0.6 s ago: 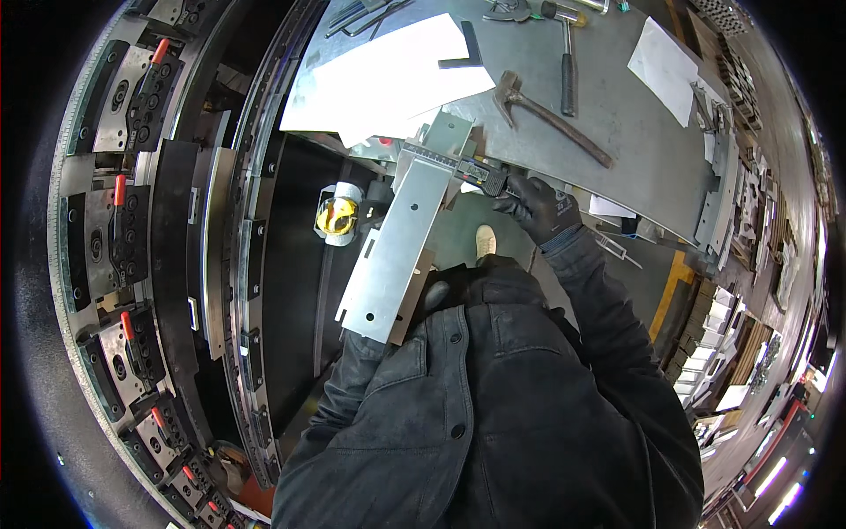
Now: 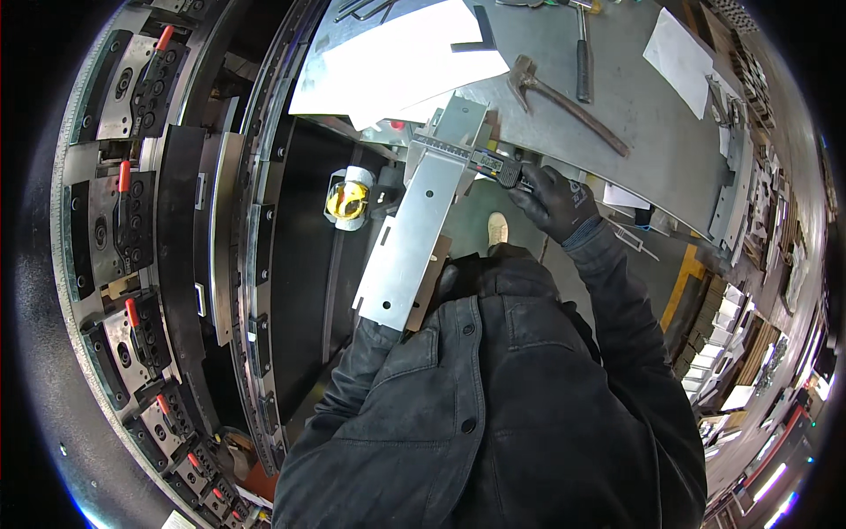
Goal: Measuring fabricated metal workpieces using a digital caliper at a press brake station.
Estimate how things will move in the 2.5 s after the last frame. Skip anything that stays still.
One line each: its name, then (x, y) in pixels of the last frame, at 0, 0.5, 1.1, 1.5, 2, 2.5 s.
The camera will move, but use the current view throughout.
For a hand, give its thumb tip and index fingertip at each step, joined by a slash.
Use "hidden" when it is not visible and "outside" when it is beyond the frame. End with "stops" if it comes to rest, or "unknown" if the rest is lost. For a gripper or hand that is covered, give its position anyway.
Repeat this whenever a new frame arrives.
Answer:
left hand: (388, 255)/(385, 227) (370, 257)/(375, 228) (359, 259)/(371, 229) (358, 272)/(371, 242) (360, 258)/(375, 228) (372, 272)/(396, 244)
right hand: (511, 195)/(524, 165) (508, 197)/(519, 162) (512, 193)/(521, 163) (524, 191)/(525, 158) (521, 187)/(523, 153) (530, 183)/(530, 152)

